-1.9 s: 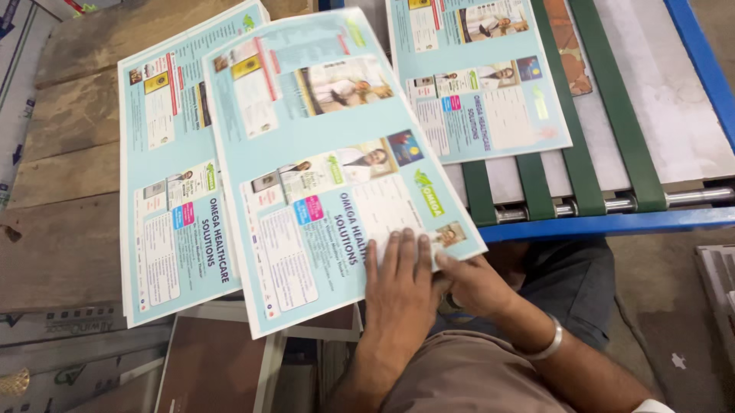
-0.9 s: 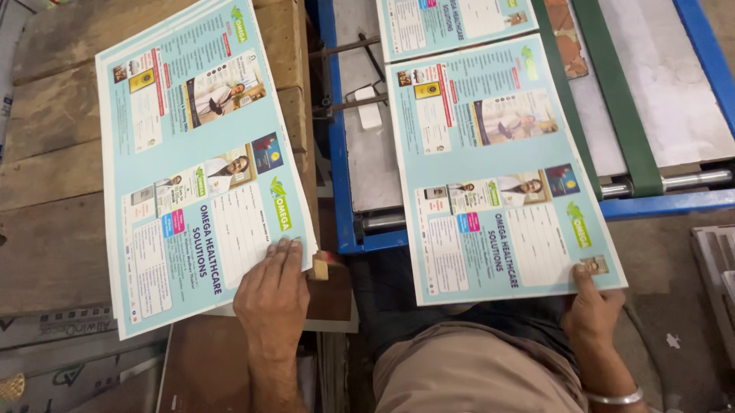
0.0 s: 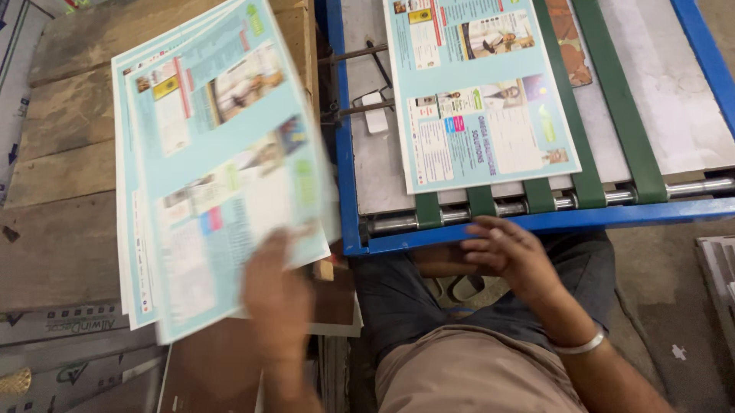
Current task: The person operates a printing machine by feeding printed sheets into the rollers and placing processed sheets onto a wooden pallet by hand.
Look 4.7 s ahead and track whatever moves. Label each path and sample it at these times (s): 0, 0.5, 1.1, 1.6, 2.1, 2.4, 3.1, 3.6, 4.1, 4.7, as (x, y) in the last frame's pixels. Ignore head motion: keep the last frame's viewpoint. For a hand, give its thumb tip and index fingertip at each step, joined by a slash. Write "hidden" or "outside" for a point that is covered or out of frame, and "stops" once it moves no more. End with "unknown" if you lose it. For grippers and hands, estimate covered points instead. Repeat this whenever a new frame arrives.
light blue printed sheet: (218, 161) (444, 113) (494, 165) (489, 128) (469, 65) (469, 65) (469, 65) (469, 65) hidden hidden
light blue printed sheet: hidden (209, 153) (209, 153) (214, 153) (201, 158) (303, 157) (512, 128) (499, 152) (485, 93) (489, 52)
light blue printed sheet: hidden hidden hidden hidden (290, 211) (290, 211) (290, 211) (217, 151) (215, 147) (342, 136)
left hand: (283, 266)/(281, 230) (352, 264)/(326, 227) (307, 256)/(306, 235) (305, 263)/(304, 242) (246, 272)/(242, 236) (400, 265)/(388, 230) (312, 244)/(304, 227) (306, 252)/(305, 232) (313, 263)/(305, 236) (437, 282)/(421, 235)
right hand: (495, 232)/(478, 219) (532, 204)/(538, 189) (578, 274)/(591, 258) (561, 213)/(576, 199) (527, 213)/(516, 206) (443, 259)/(425, 239) (595, 213)/(607, 200) (583, 245)/(589, 233) (544, 193)/(536, 188) (455, 228)/(448, 207)

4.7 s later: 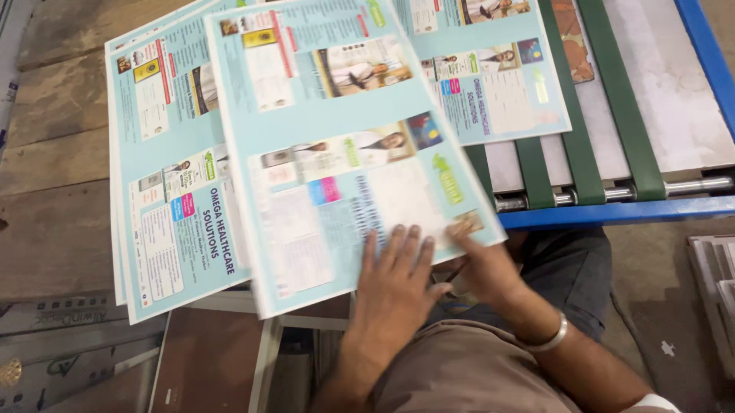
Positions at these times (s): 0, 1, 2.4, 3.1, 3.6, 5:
light blue printed sheet: (345, 138) (500, 157) (452, 2) (452, 2) (452, 2) hidden
light blue printed sheet: (172, 155) (217, 144) (427, 131) (498, 165) (492, 113) (442, 12)
light blue printed sheet: hidden hidden (211, 136) (211, 144) (220, 146) (512, 131)
left hand: (440, 285)/(424, 239) (301, 253)/(304, 234) (336, 255)/(320, 223) (301, 254)/(294, 224) (305, 259)/(300, 232) (297, 233)/(297, 216)
right hand: (457, 230)/(450, 208) (577, 255)/(585, 242) (545, 201)/(550, 185) (585, 267)/(587, 258) (561, 199)/(558, 192) (594, 225)/(599, 214)

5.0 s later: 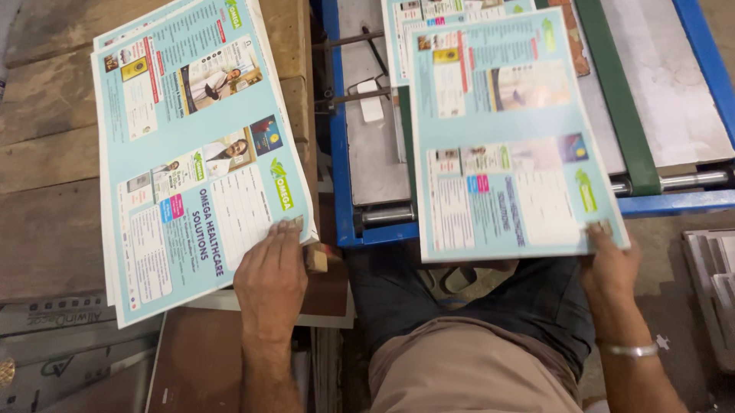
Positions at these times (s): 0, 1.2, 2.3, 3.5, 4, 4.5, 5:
light blue printed sheet: (511, 132) (476, 71) (476, 71) hidden hidden hidden hidden
light blue printed sheet: (197, 143) (172, 150) (500, 158) (460, 13) stops
light blue printed sheet: hidden (263, 179) (263, 179) (272, 160) (449, 125) (496, 163) (493, 124)
light blue printed sheet: hidden hidden hidden (123, 162) (123, 162) (191, 135) (205, 136)
left hand: (292, 240)/(292, 224) (223, 255)/(213, 232) (298, 249)/(286, 222) (372, 259)/(375, 230) (319, 242)/(286, 203) (286, 222)/(272, 209) (300, 239)/(291, 223)
right hand: (593, 227)/(599, 216) (505, 223)/(491, 212) (589, 264)/(595, 248) (459, 256)/(433, 233) (563, 196)/(564, 188) (588, 262)/(593, 251) (568, 204)/(575, 196)

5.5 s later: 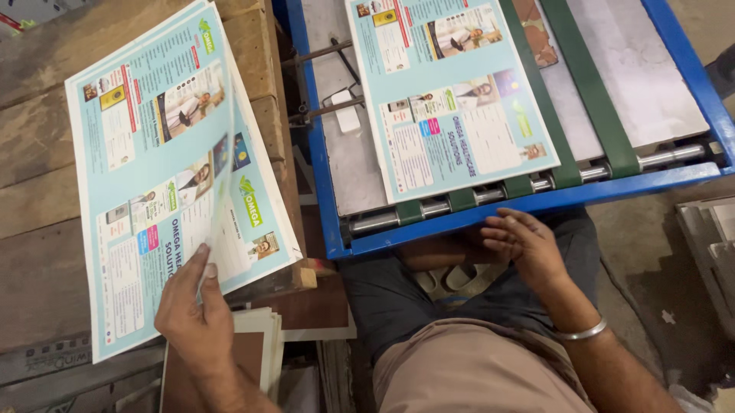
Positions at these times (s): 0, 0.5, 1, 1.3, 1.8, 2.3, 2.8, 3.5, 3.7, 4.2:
light blue printed sheet: (161, 172) (324, 158) (485, 130) (474, 159) (453, 110) (436, 68) (436, 68) (436, 68) (436, 68) hidden
light blue printed sheet: (253, 212) (253, 212) (253, 212) (176, 164) (176, 166) (178, 172) (387, 118) (476, 160) (473, 138) (393, 23)
left hand: (217, 269)/(207, 244) (410, 293)/(381, 246) (279, 259)/(269, 236) (280, 258)/(271, 240) (286, 266)/(274, 244) (255, 275)/(249, 242) (368, 275)/(336, 233) (269, 255)/(264, 238) (279, 258)/(271, 241) (280, 275)/(270, 248)
right hand: (509, 217)/(497, 209) (459, 223)/(451, 214) (576, 214)/(581, 207) (583, 256)/(586, 242) (552, 179)/(554, 171) (481, 221)/(466, 210) (497, 202)/(499, 196) (571, 260)/(579, 244) (560, 226)/(569, 209) (510, 198)/(500, 193)

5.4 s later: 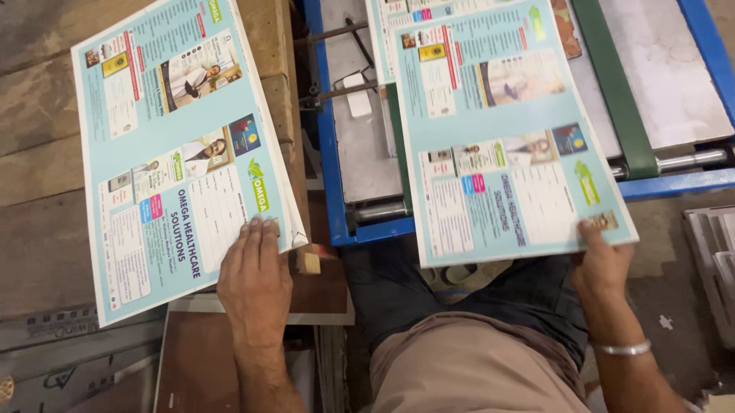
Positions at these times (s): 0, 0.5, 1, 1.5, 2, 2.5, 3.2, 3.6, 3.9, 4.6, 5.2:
light blue printed sheet: (505, 128) (492, 143) (476, 75) (470, 40) (470, 40) (470, 40) hidden hidden hidden hidden hidden
light blue printed sheet: (181, 143) (179, 141) (176, 141) (280, 152) (490, 95) (489, 157) (476, 75) (467, 41) (467, 41) (467, 41) hidden
light blue printed sheet: hidden hidden hidden (120, 169) (120, 169) (178, 139) (178, 140) (170, 150) (289, 159) (490, 136) (477, 94)
light blue printed sheet: hidden hidden hidden hidden hidden hidden hidden (275, 220) (275, 220) (275, 220) (180, 146)
left hand: (276, 247)/(269, 222) (277, 250)/(273, 231) (285, 264)/(273, 236) (383, 263)/(374, 225) (297, 250)/(270, 218) (276, 246)/(271, 224) (283, 256)/(274, 231) (224, 269)/(220, 236) (409, 265)/(398, 228) (289, 239)/(282, 224) (291, 253)/(288, 230)
right hand: (582, 222)/(594, 207) (575, 239)/(581, 228) (542, 179)/(530, 180) (455, 254)/(433, 229) (566, 187)/(571, 174) (579, 264)/(583, 251) (552, 151)/(551, 144) (533, 167)/(522, 166) (444, 244)/(423, 220) (583, 232)/(597, 216) (549, 177)/(553, 167)

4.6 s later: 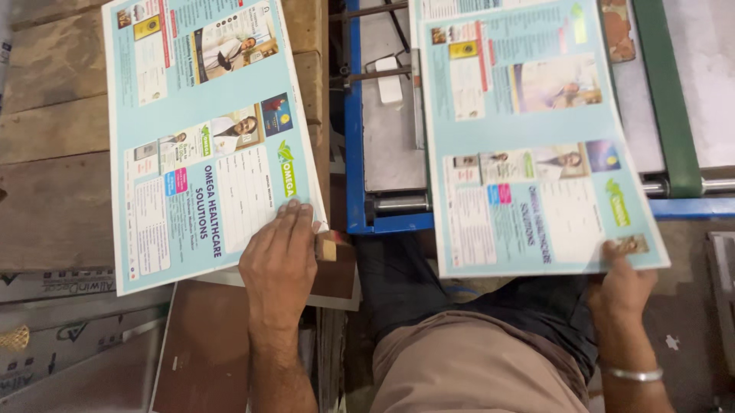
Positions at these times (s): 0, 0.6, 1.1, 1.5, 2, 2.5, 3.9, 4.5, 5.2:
light blue printed sheet: (531, 135) (524, 90) outside outside outside outside hidden hidden hidden
light blue printed sheet: (209, 115) (210, 117) (200, 112) (370, 108) (555, 121) (527, 141) outside stops
light blue printed sheet: hidden hidden (292, 101) (292, 101) (292, 101) (254, 102) (404, 148) (552, 147) (527, 82)
light blue printed sheet: hidden hidden hidden hidden hidden hidden (210, 18) (210, 18) (211, 119)
left hand: (312, 223)/(306, 208) (311, 238)/(311, 214) (244, 224)/(244, 200) (429, 271)/(414, 222) (296, 237)/(298, 214) (300, 231)/(302, 209) (335, 200)/(339, 177) (306, 232)/(303, 212) (312, 238)/(305, 217)
right hand: (609, 244)/(625, 229) (580, 183)/(584, 173) (514, 208)/(499, 195) (482, 215)/(472, 197) (625, 219)/(631, 212) (607, 248)/(608, 239) (444, 223)/(436, 208) (615, 251)/(623, 240) (566, 179)/(562, 171)

